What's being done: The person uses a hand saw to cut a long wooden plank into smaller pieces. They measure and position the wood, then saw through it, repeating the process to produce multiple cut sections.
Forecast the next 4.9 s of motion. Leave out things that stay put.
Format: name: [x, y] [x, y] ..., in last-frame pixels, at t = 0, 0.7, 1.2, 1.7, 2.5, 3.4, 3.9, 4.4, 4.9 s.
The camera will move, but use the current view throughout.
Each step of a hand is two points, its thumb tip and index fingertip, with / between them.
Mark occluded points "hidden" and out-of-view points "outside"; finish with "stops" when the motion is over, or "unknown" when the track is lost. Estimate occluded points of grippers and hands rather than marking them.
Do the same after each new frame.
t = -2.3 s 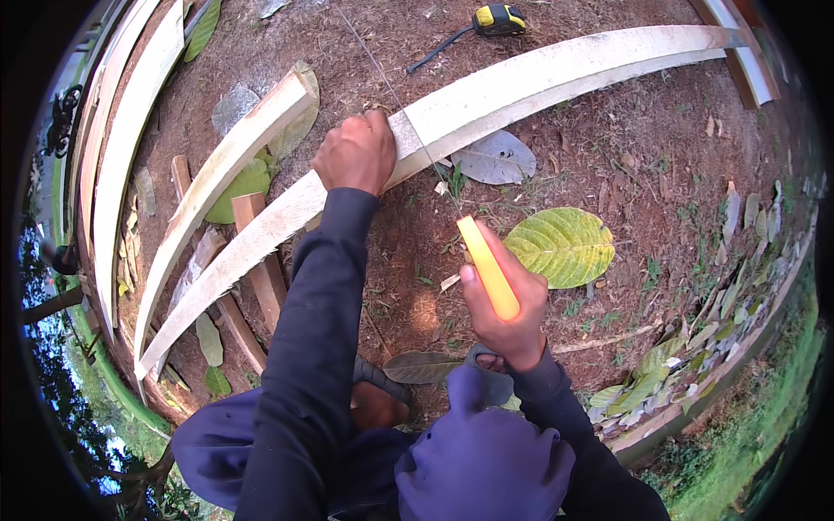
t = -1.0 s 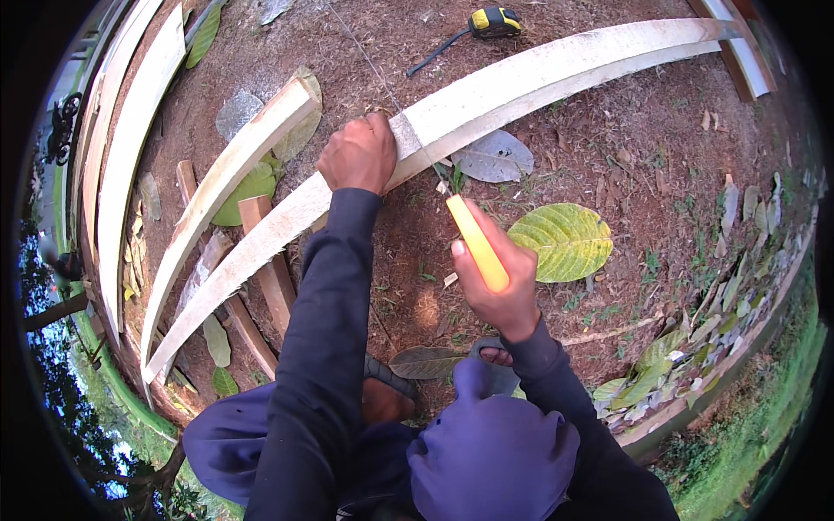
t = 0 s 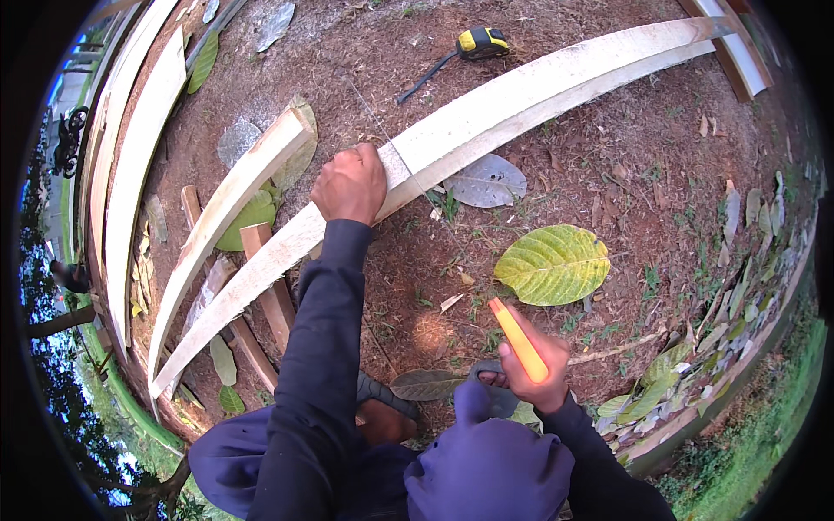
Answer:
hand saw with orange-yellow handle: [490, 293] [423, 193] [418, 188] [427, 185] [421, 158] [516, 329] [516, 315] [460, 237] [417, 169]
long pale wooden plank: [427, 141] [434, 141] [434, 141] [434, 136] [445, 143] [439, 148] [433, 139] [434, 144] [441, 141]
left hand: [363, 144]/[357, 168] [373, 146]/[365, 168] [371, 142]/[363, 166] [375, 140]/[366, 163] [373, 141]/[377, 169] [325, 184]/[326, 202] stops
right hand: [503, 346]/[508, 304] [434, 240]/[444, 197] [429, 232]/[439, 192] [434, 237]/[445, 197] [440, 210]/[448, 196] [525, 382]/[527, 381] [521, 361]/[527, 363] [474, 288]/[484, 292] [439, 238]/[457, 251]

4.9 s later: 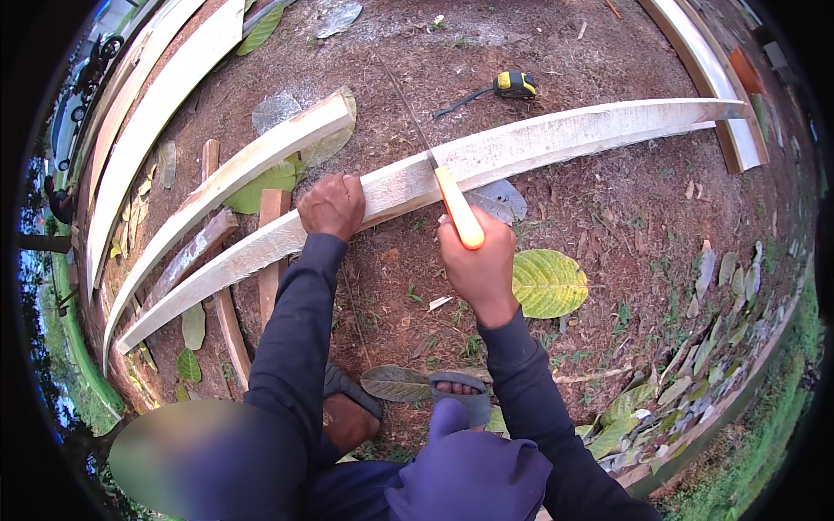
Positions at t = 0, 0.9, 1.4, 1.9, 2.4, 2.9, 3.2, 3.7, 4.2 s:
hand saw with orange-yellow handle: [440, 173] [507, 353] [490, 338] [446, 193] [458, 231] [474, 268] [477, 298] [475, 291] [469, 275]
right hand: [447, 235]/[459, 249] [506, 395]/[509, 389] [491, 388]/[497, 392] [449, 252]/[454, 261] [459, 285]/[467, 292] [472, 315]/[477, 321] [474, 337]/[477, 332] [473, 328]/[477, 330] [465, 312]/[471, 318]

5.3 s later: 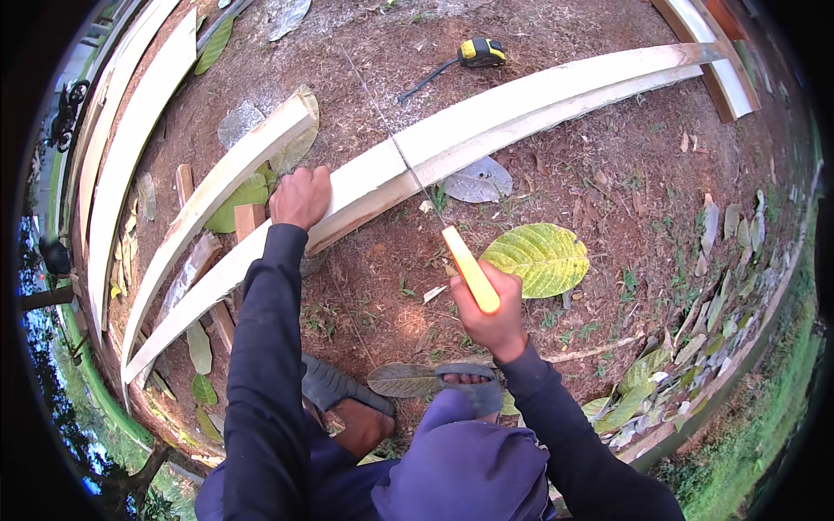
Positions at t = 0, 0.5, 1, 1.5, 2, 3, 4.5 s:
hand saw with orange-yellow handle: [450, 233] [413, 157] [421, 161] [468, 274] [493, 332] [432, 211] [498, 327]
left hand: [320, 164]/[310, 181] [321, 165]/[310, 181] [326, 167]/[315, 183] [323, 169]/[313, 185] [322, 171]/[312, 187] [335, 173]/[314, 177] [375, 160]/[339, 178]
right hand: [457, 280]/[461, 281] [420, 207]/[430, 219] [439, 224]/[449, 236] [471, 312]/[475, 312] [493, 366]/[496, 363] [439, 258]/[447, 268] [498, 374]/[500, 364]

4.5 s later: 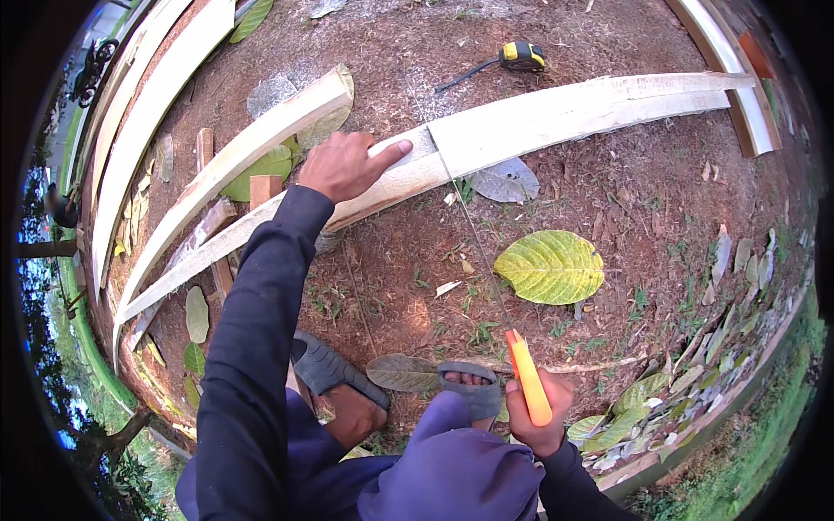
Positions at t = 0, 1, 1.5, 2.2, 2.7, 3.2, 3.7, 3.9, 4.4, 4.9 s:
hand saw with orange-yellow handle: [509, 326] [508, 331] [457, 204] [479, 232] [499, 279] [504, 297] [500, 280] [482, 233] [495, 282] [502, 321]
long pale wooden plank: [453, 141] [452, 119] [457, 134] [460, 125] [458, 126] [459, 123] [461, 124] [458, 123] [455, 130] [452, 135]
left hand: [405, 146]/[365, 160] [405, 136]/[359, 164] [413, 161]/[369, 160] [399, 179]/[376, 151] [412, 164]/[377, 153] [411, 161]/[375, 150] [416, 162]/[378, 151] [417, 162]/[378, 152] [412, 170]/[377, 156] [406, 173]/[370, 161]
right hand: [504, 374]/[507, 363] [506, 377]/[512, 379] [460, 247]/[465, 252] [477, 285]/[488, 299] [499, 329]/[503, 332] [502, 341]/[509, 347] [497, 325]/[501, 325] [483, 296]/[490, 296] [493, 328]/[497, 321] [497, 360]/[497, 350]

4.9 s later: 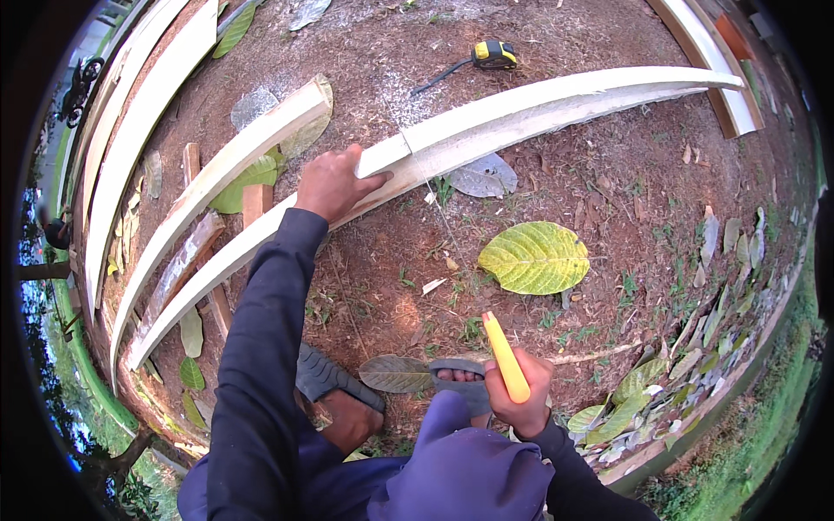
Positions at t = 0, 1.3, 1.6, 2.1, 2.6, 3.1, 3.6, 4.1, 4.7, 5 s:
hand saw with orange-yellow handle: [486, 313] [479, 279] [419, 168] [517, 280] [506, 272] [501, 298] [507, 304] [487, 257] [498, 300] [459, 196]
long pale wooden plank: [427, 135] [424, 134] [424, 125] [444, 143] [437, 145] [449, 155] [451, 157] [455, 154] [440, 154] [458, 146]
left hand: [384, 175]/[349, 167] [385, 178]/[351, 169] [389, 167]/[352, 159] [398, 185]/[365, 150] [401, 198]/[364, 167] [425, 179]/[385, 190] [419, 178]/[384, 190] [420, 170]/[385, 184] [414, 176]/[378, 186] [419, 167]/[382, 182]
right hand: [484, 351]/[483, 341] [476, 323]/[482, 322] [441, 229]/[456, 242] [508, 336]/[520, 346] [504, 333]/[517, 343] [503, 354]/[513, 354] [509, 357]/[514, 351] [495, 315]/[502, 319] [501, 347]/[502, 334] [473, 278]/[484, 283]

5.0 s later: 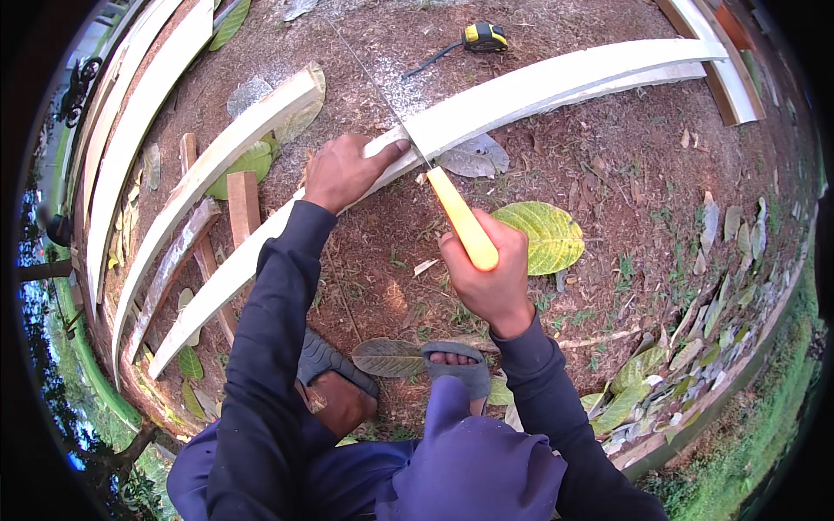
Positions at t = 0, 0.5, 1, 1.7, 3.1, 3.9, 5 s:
hand saw with orange-yellow handle: [435, 176] [446, 234] [472, 287] [404, 174] [509, 276] [611, 241] [611, 241]
long pale wooden plank: [435, 128] [406, 132] [399, 115] [409, 128] [540, 39] [570, 29] [514, 58]
pale wooden plank offcut: hidden hidden hidden hidden [202, 244] [173, 147] [173, 147]
left hand: [399, 151]/[365, 169] [353, 134]/[346, 138] [344, 136]/[338, 140] [351, 139]/[344, 147] [312, 102]/[295, 124] [369, 98]/[347, 58] [335, 207]/[321, 178]
right hand: [453, 257]/[464, 263] [458, 296]/[466, 300] [472, 337]/[474, 325] [438, 253]/[453, 264] [510, 330]/[519, 330] [538, 300]/[572, 280] [529, 304]/[568, 283]

